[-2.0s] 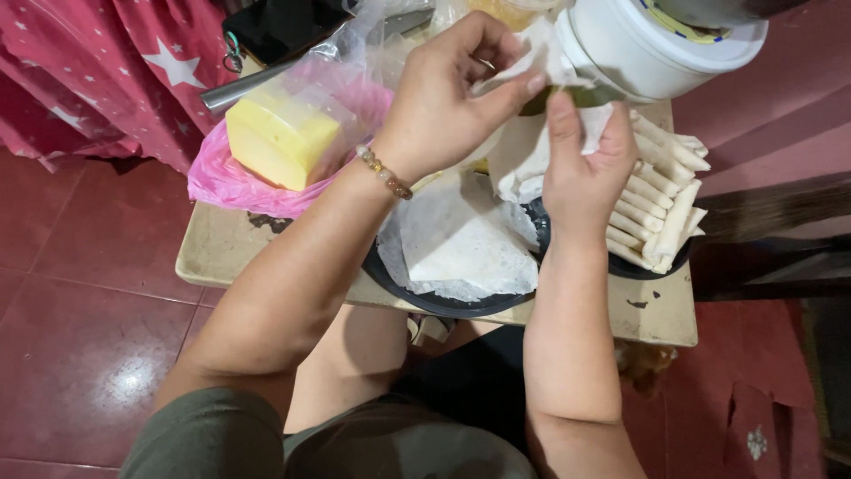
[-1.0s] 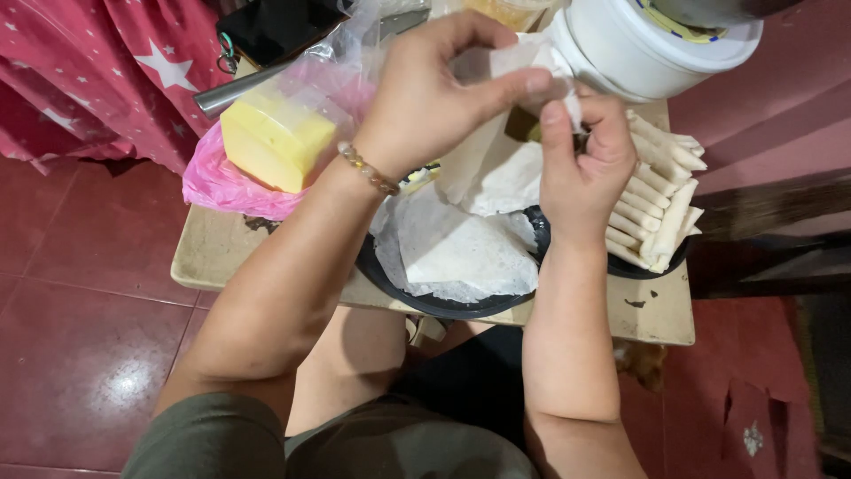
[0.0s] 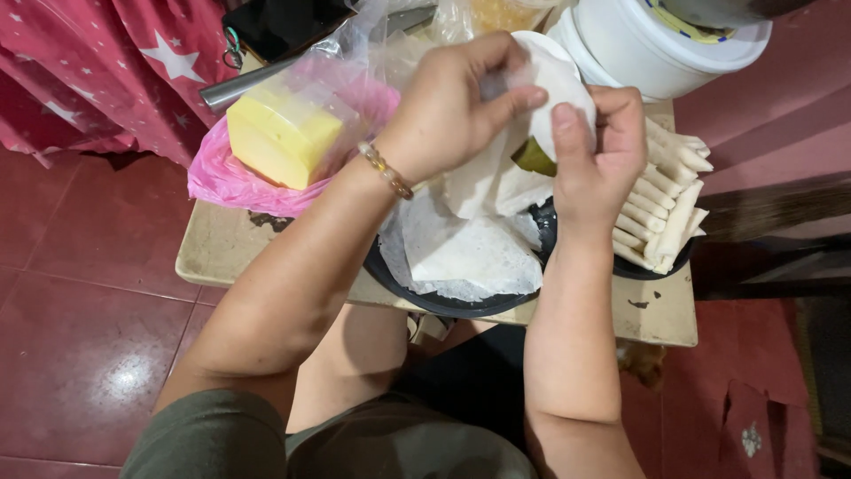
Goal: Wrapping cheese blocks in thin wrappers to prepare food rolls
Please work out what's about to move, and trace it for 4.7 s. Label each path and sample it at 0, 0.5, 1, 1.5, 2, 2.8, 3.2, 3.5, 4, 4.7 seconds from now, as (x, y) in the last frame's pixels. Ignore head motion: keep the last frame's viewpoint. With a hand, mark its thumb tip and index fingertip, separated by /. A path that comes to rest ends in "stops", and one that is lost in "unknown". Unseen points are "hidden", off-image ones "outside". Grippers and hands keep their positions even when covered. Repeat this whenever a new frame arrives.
stack of thin white wrappers: (535, 120) (572, 98) (543, 116) (543, 108) (559, 97) (605, 83) (660, 72) (685, 61) (593, 73) (586, 62)
single translucent white wrapper: hidden (501, 135) (485, 152) (482, 152) (488, 150) (467, 92) (419, 69) (555, 152) (460, 242) (460, 242)
green banana leaf strip: (535, 157) (564, 143) (534, 145) (529, 152) (546, 155) (583, 149) (628, 138) (608, 133) (568, 124) (546, 118)
left hand: (542, 99)/(523, 82) (536, 73)/(496, 69) (492, 72)/(479, 68) (489, 60)/(478, 54) (513, 58)/(491, 58) (482, 9)/(481, 12) (470, 7)/(476, 1) (545, 83)/(553, 85) (555, 164)/(535, 115) (526, 123)/(524, 105)
right hand: (555, 109)/(574, 116) (620, 96)/(617, 117) (573, 101)/(579, 116) (565, 107)/(577, 124) (592, 89)/(585, 93) (671, 91)/(693, 61) (735, 107)/(744, 139) (727, 93)/(711, 96) (685, 99)/(655, 43) (575, 106)/(584, 53)

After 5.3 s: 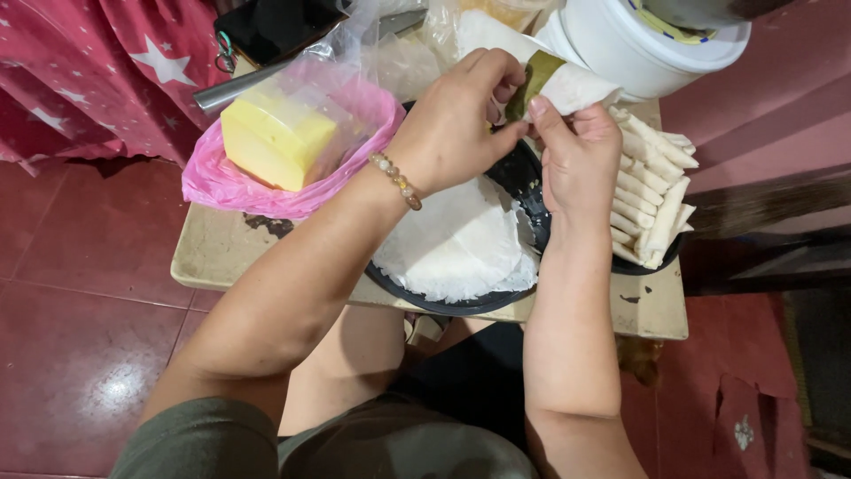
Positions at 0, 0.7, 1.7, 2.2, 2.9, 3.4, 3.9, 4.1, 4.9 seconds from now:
stack of thin white wrappers: (552, 73) (564, 82) (557, 105) (536, 148) (542, 88) (532, 83) (522, 78) (520, 82) (506, 120)
left hand: (519, 129)/(516, 90) (498, 100)/(506, 101) (468, 43)/(452, 9) (539, 136)/(536, 61) (496, 55)/(494, 24) (475, 36)/(474, 1) (445, 5)/(449, 17) (467, 8)/(465, 11) (532, 67)/(543, 40)
right hand: (535, 101)/(545, 81) (528, 113)/(550, 78) (603, 108)/(612, 96) (597, 112)/(594, 96) (625, 91)/(624, 80) (602, 89)/(586, 53) (607, 86)/(573, 48) (601, 85)/(579, 55) (567, 96)/(570, 85)

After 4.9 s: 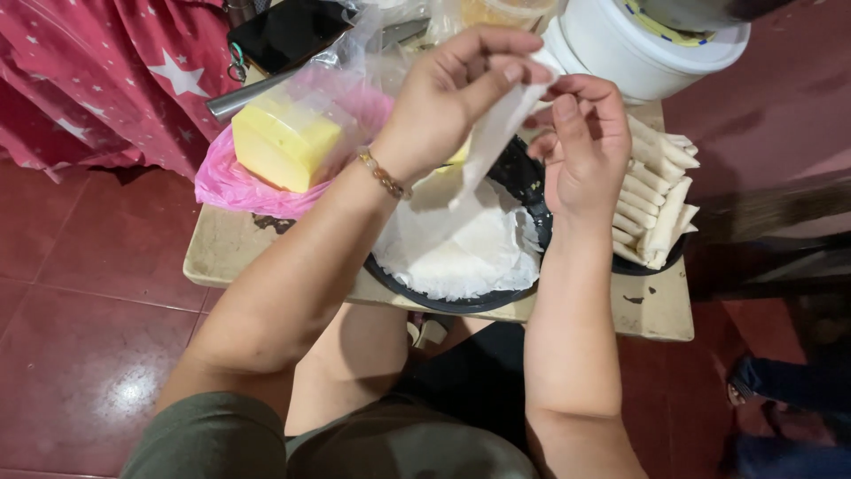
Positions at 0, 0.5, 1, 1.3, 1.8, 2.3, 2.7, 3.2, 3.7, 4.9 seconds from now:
stack of thin white wrappers: (503, 122) (505, 163) (521, 149) (511, 125) (499, 136) (487, 173) (497, 166) (492, 172) (513, 126) (504, 152)
left hand: (525, 71)/(536, 46) (534, 112)/(551, 73) (511, 97)/(510, 55) (500, 64)/(495, 65) (504, 69)/(504, 65) (532, 96)/(517, 92) (511, 87)/(506, 92) (519, 99)/(505, 99) (532, 101)/(495, 81) (514, 103)/(492, 94)
right hand: (562, 99)/(565, 89) (555, 112)/(562, 117) (575, 127)/(592, 117) (606, 101)/(583, 86) (570, 103)/(561, 102) (538, 108)/(539, 95) (538, 105)/(540, 98) (533, 106)/(537, 106) (535, 107)/(546, 111) (532, 109)/(546, 124)

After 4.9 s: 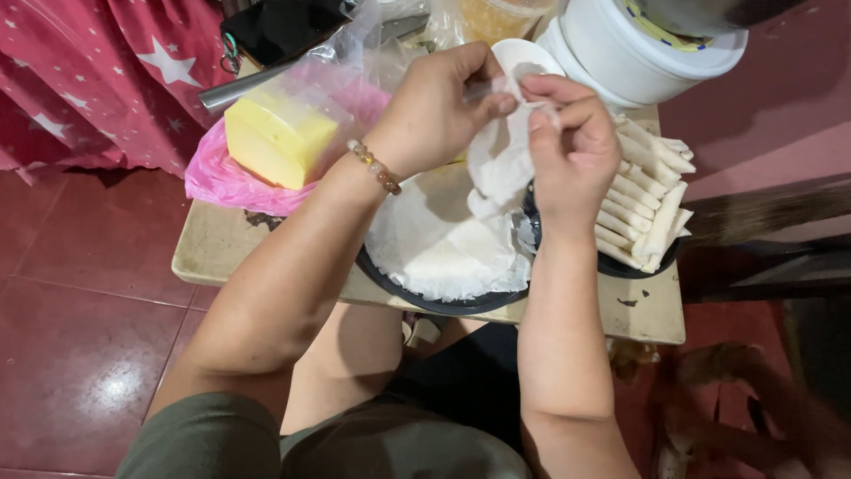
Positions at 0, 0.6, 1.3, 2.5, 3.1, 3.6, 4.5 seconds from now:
stack of thin white wrappers: (505, 153) (525, 128) (501, 149) (509, 143) (496, 170) (495, 157) (500, 160)
left hand: (516, 103)/(494, 93) (502, 77)/(486, 79) (519, 94)/(504, 101) (505, 80)/(498, 77) (518, 90)/(513, 84) (536, 104)/(506, 90) (518, 95)/(499, 83)
right hand: (536, 110)/(549, 125) (576, 102)/(580, 135) (535, 103)/(543, 115) (546, 101)/(558, 107) (530, 107)/(540, 104) (551, 103)/(545, 108) (552, 101)/(550, 114)

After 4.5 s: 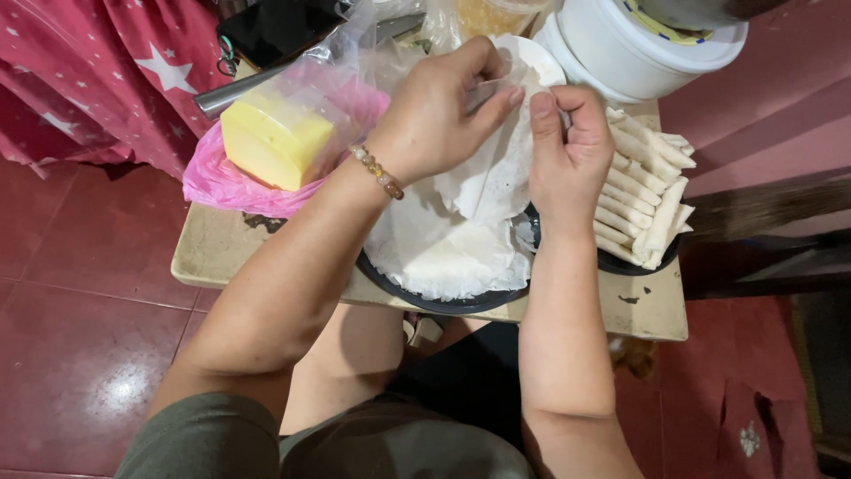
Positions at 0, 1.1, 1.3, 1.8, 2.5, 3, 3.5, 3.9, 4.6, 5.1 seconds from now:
stack of thin white wrappers: (495, 157) (495, 160) (493, 147) (497, 134) (496, 155) (493, 160) (493, 166) stops
left hand: (511, 92)/(493, 80) (516, 93)/(499, 93) (501, 73)/(490, 69) (524, 118)/(489, 100) (504, 115)/(479, 108) (484, 105)/(481, 85) (490, 108)/(485, 95) (489, 109)/(486, 87) (499, 109)/(488, 98) (497, 116)/(491, 89)
right hand: (546, 97)/(545, 110) (532, 97)/(530, 100) (553, 91)/(548, 95) (552, 92)/(545, 103) (514, 110)/(541, 100) (509, 114)/(513, 104) (511, 120)/(520, 133) (520, 127)/(523, 133) (527, 112)/(529, 114) (532, 118)/(534, 116)

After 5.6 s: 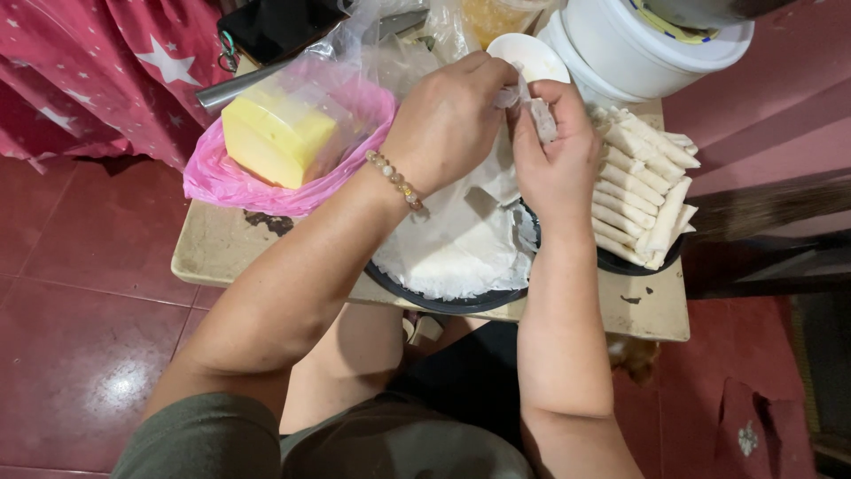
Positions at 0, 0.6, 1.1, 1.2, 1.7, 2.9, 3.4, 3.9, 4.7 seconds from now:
stack of thin white wrappers: (497, 162) (495, 171) (499, 155) (499, 154) (504, 134) (494, 134) (489, 154) (503, 127) (490, 133)
left hand: (491, 103)/(508, 83) (496, 110)/(510, 91) (510, 78)/(493, 76) (513, 86)/(494, 85) (494, 48)/(480, 53) (503, 57)/(482, 75) (526, 90)/(508, 96) (521, 68)/(487, 69) (527, 91)/(492, 80)
right hand: (524, 110)/(531, 101) (534, 119)/(536, 119) (548, 93)/(542, 100) (544, 94)/(539, 101) (563, 86)/(553, 103) (572, 89)/(565, 95) (535, 101)/(541, 101) (569, 89)/(562, 111) (555, 95)/(550, 104)

